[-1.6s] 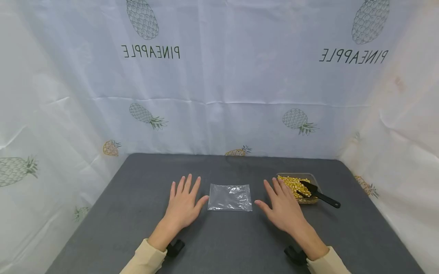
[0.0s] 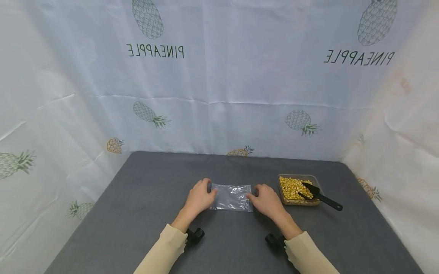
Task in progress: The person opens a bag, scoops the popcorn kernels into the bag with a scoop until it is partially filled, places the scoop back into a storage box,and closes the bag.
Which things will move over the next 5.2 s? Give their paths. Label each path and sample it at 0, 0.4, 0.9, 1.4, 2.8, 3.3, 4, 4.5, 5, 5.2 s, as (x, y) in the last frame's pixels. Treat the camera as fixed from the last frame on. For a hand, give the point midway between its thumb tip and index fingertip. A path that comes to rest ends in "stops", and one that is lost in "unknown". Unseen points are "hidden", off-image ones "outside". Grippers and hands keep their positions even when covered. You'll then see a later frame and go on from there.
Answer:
clear zip bag: (230, 198) (230, 198) (229, 200) (230, 197) (233, 190) (236, 187) (244, 182) (247, 187) (247, 192) (246, 193)
left hand: (213, 187) (214, 188) (213, 192) (215, 190) (217, 179) (221, 177) (248, 192) (251, 194) (247, 194) (245, 195)
right hand: (252, 195) (250, 197) (248, 200) (250, 197) (253, 190) (250, 188) (248, 187) (247, 188) stops

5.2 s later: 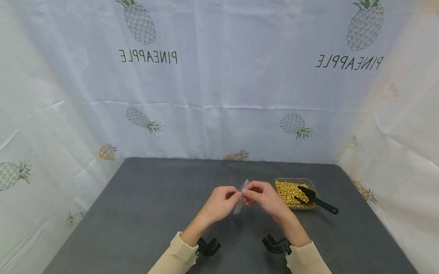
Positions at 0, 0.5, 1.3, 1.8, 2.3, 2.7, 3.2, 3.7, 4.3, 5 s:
left hand: (241, 200) (240, 203) (237, 198) (233, 196) (227, 197) (226, 198) (235, 198) (245, 195) (250, 197) (248, 199)
right hand: (242, 195) (243, 198) (245, 196) (250, 196) stops

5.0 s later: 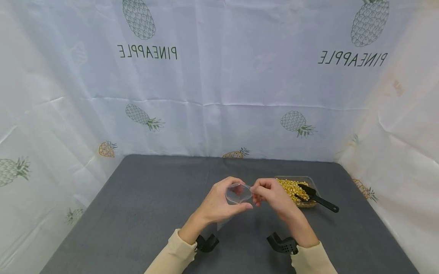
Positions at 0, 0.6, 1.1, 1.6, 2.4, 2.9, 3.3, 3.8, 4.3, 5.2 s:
left hand: (249, 198) (247, 196) (247, 197) (245, 192) (241, 192) stops
right hand: (253, 196) (253, 195) (254, 194) (255, 192) (279, 190) (302, 194) (321, 200) (324, 202) (317, 201) (322, 198)

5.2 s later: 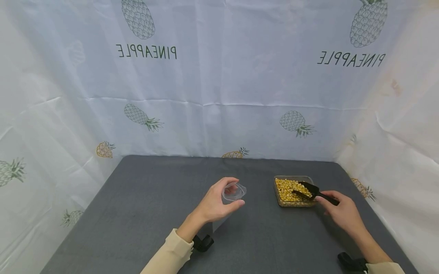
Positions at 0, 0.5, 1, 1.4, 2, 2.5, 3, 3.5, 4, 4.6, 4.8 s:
black plastic scoop: (316, 193) (319, 191) (318, 191) (313, 188) (294, 185) (279, 183) (269, 185) (263, 189) (261, 191) stops
first scoopful of popcorn kernels: (302, 190) (305, 188) (304, 187) (297, 184) (278, 181) (263, 181) (253, 184) (247, 188) (246, 192) (244, 195) (243, 195)
right hand: (321, 198) (326, 196) (324, 195) (319, 193) (301, 189) (286, 188) (276, 188) (270, 193) (266, 195) (263, 194) (262, 193)

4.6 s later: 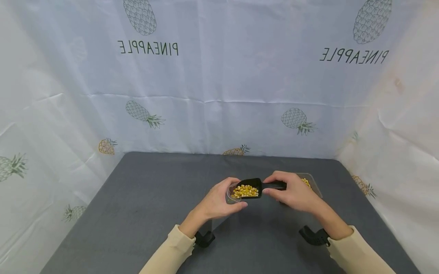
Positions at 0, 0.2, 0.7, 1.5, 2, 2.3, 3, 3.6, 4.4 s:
black plastic scoop: (259, 187) (259, 186) (256, 185) (263, 183) (280, 182) (292, 182) (312, 187) (319, 189) (313, 190)
first scoopful of popcorn kernels: (245, 192) (244, 192) (240, 193) (223, 220) stops
right hand: (264, 191) (263, 190) (261, 188) (269, 188) (288, 185) (299, 186) (320, 190) (326, 192) (318, 193)

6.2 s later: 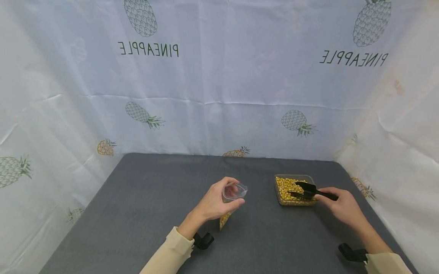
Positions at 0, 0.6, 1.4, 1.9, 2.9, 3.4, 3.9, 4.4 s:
black plastic scoop: (313, 192) (316, 190) (307, 183) (297, 181) (280, 182) (272, 183) (266, 184) (260, 184)
second scoopful of popcorn kernels: (296, 189) (298, 186) (288, 180) (277, 179) (261, 181) (252, 184) (246, 187) (242, 189)
right hand: (319, 196) (323, 195) (314, 188) (303, 186) (287, 185) (279, 185) (271, 188) (265, 189)

